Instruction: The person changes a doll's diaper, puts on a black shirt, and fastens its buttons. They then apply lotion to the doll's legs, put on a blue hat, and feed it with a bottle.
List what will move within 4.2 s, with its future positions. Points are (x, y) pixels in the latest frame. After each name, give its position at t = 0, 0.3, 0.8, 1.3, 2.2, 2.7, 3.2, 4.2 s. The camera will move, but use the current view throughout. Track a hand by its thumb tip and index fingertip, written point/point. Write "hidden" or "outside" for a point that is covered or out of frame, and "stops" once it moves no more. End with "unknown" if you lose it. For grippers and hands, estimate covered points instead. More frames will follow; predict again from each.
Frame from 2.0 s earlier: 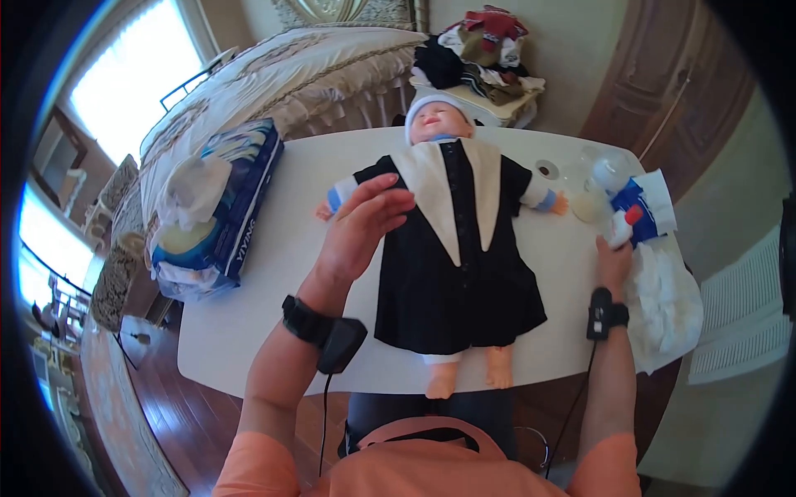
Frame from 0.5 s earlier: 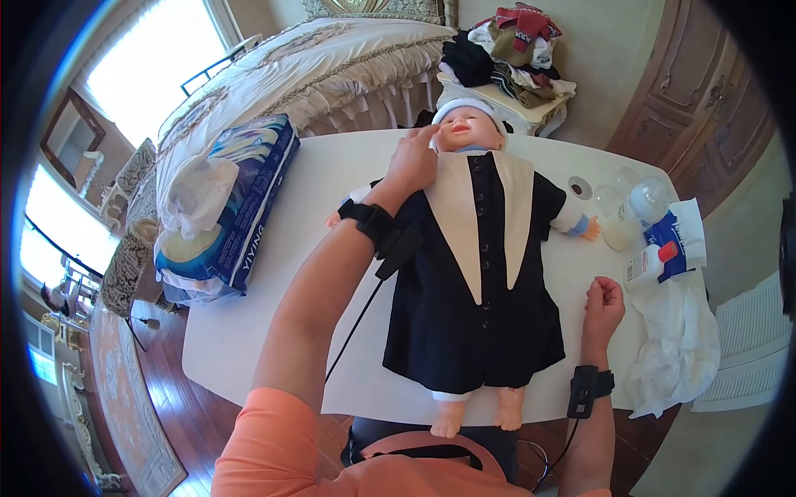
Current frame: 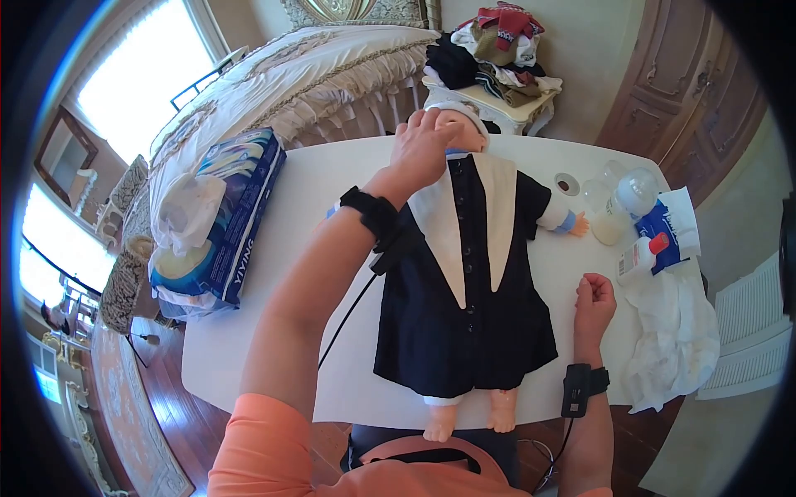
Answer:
left hand: (440, 147)/(456, 130) (428, 150)/(457, 130) (447, 152)/(474, 135) (436, 158)/(466, 140) (303, 245)/(308, 240) (345, 343)/(351, 333) (397, 410)/(405, 404) (400, 414)/(431, 417)
right hand: (584, 278)/(585, 278) (584, 279)/(584, 278) (582, 280)/(582, 279) (582, 279)/(582, 278) (582, 276)/(582, 274) (571, 289)/(570, 283) (543, 380)/(541, 371) (540, 381)/(540, 371)

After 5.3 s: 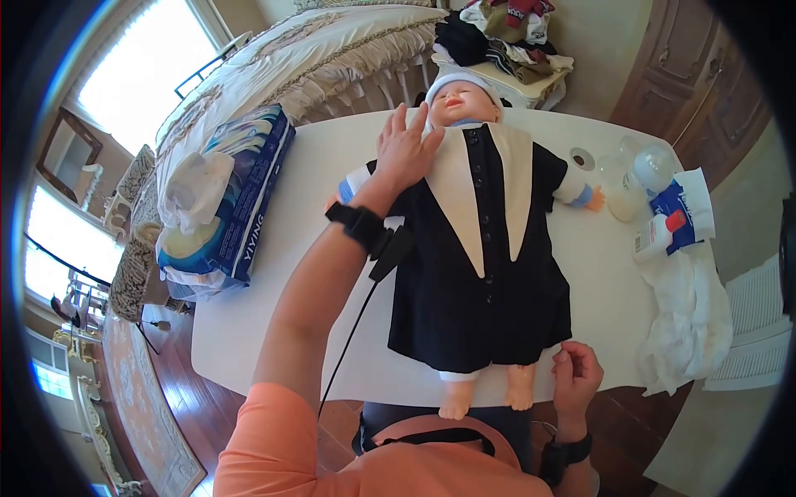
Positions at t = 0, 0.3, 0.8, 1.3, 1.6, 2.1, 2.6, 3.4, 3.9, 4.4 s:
left hand: (440, 133)/(422, 104) (453, 128)/(432, 101) (440, 171)/(438, 147) (491, 387)/(518, 378) (495, 396)/(522, 383) (446, 210)/(452, 180) (424, 127)/(426, 109) (436, 126)/(436, 101) (487, 122)/(475, 96) (476, 138)/(465, 103)

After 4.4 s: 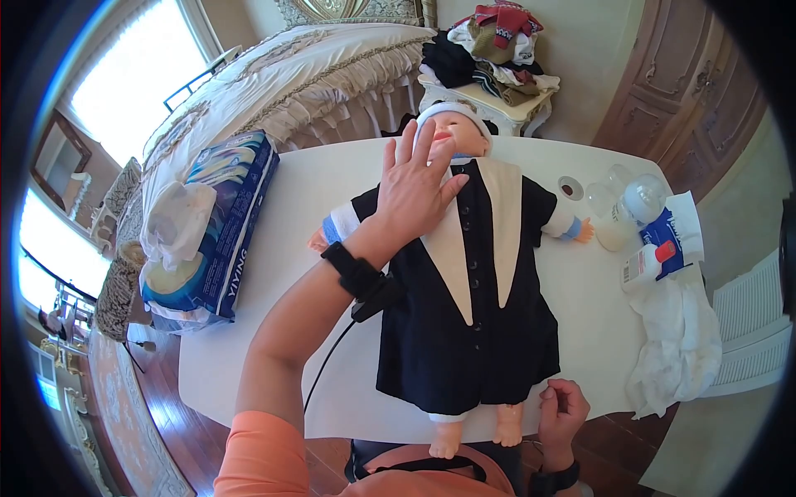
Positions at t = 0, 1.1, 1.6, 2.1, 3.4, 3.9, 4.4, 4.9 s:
left hand: (464, 177)/(454, 138) (490, 410)/(519, 411) (478, 415)/(511, 415) (478, 411)/(515, 414) (446, 137)/(461, 120) (443, 139)/(462, 118) (439, 144)/(459, 116) (485, 291)/(532, 285)

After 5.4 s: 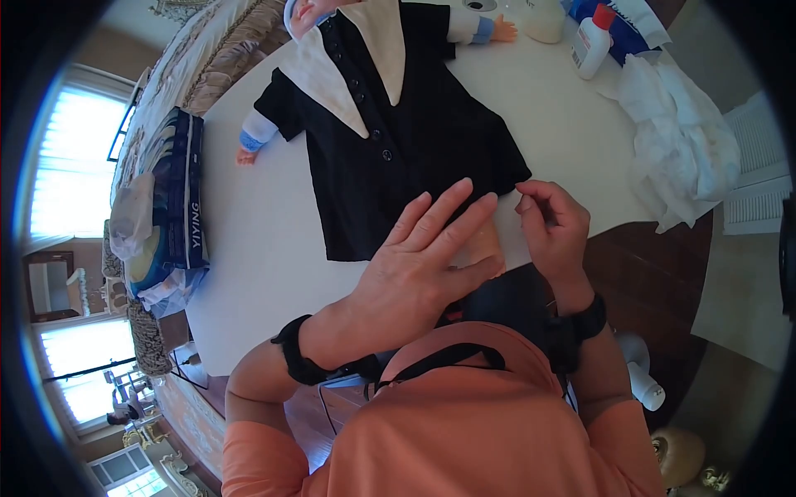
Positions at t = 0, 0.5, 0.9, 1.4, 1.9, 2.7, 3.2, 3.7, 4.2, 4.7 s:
baby doll in black shirt: (389, 118) (389, 118) (389, 118) (389, 118) (383, 106) (369, 97) (366, 96) (379, 95) stops
left hand: (447, 282)/(491, 265) (347, 283)/(350, 261) (370, 304)/(380, 293) (348, 306)/(376, 302) (361, 266)/(409, 269) (329, 233)/(400, 240) (335, 230)/(405, 236) (343, 211)/(396, 229) (342, 205)/(382, 216) (388, 310)/(374, 261)
right hand: (525, 197)/(523, 187) (530, 229)/(525, 217) (489, 273)/(481, 264) (422, 310)/(402, 295) (416, 321)/(391, 302) (390, 336)/(375, 286) (380, 318)/(375, 255) (381, 259)/(369, 279) (400, 237)/(366, 265) (419, 229)/(382, 259)

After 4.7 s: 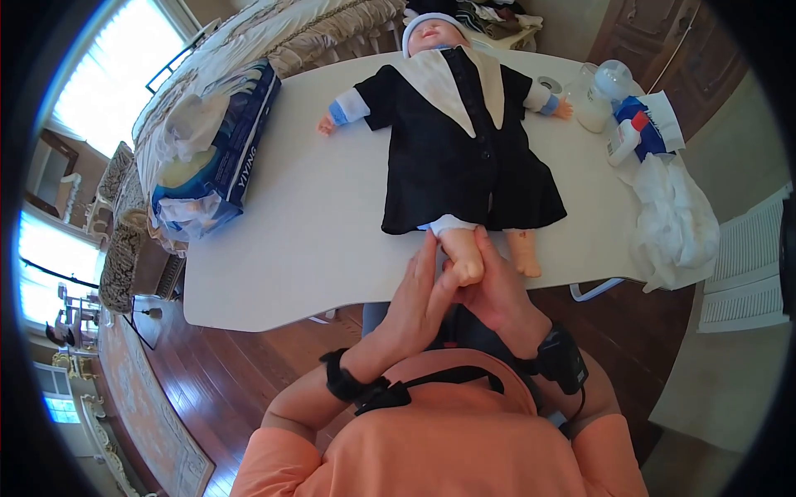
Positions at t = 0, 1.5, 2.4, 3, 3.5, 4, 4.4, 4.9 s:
left hand: (455, 277)/(443, 243) (461, 206)/(462, 221) (448, 189)/(453, 201) (452, 191)/(451, 211) (450, 190)/(453, 205) (454, 199)/(466, 214) (457, 206)/(474, 220) (461, 206)/(466, 219)
right hand: (484, 228)/(445, 245) (434, 280)/(449, 239) (454, 280)/(463, 251) (450, 288)/(451, 243) (454, 298)/(460, 254) (485, 219)/(449, 263) (495, 236)/(472, 263) (450, 287)/(449, 242)

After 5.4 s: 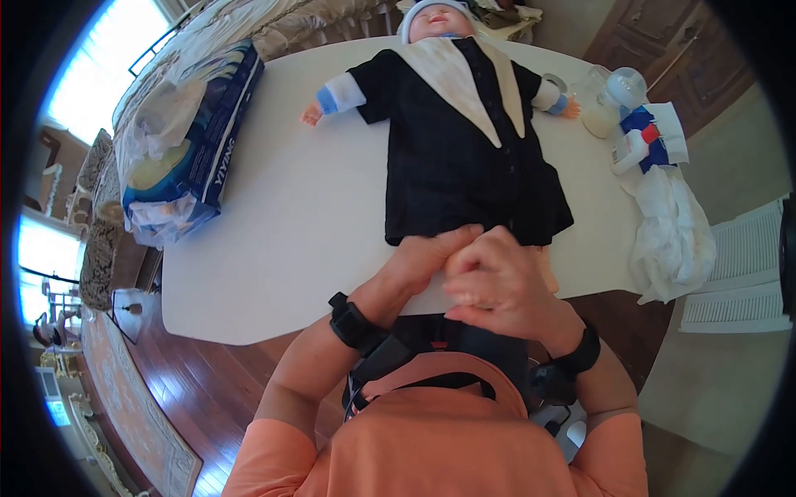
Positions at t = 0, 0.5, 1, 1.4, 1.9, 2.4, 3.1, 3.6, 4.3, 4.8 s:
baby doll in black shirt: (468, 135) (493, 135) (494, 133) (485, 132) (479, 136) (467, 137) (478, 140) (472, 137) (481, 141) (484, 152)
left hand: (467, 226)/(476, 238) (460, 228)/(466, 249) (457, 225)/(470, 244) (454, 220)/(467, 239) (455, 216)/(467, 234) (452, 211)/(462, 231) (460, 225)/(459, 226) (444, 219)/(455, 248) (456, 225)/(462, 224) (469, 247)/(456, 225)
right hand: (457, 300)/(462, 283) (438, 337)/(461, 322) (455, 311)/(462, 290) (447, 301)/(458, 282) (453, 288)/(460, 276) (456, 290)/(454, 267) (473, 242)/(434, 278) (475, 252)/(439, 282) (467, 283)/(444, 292) (446, 289)/(440, 288)

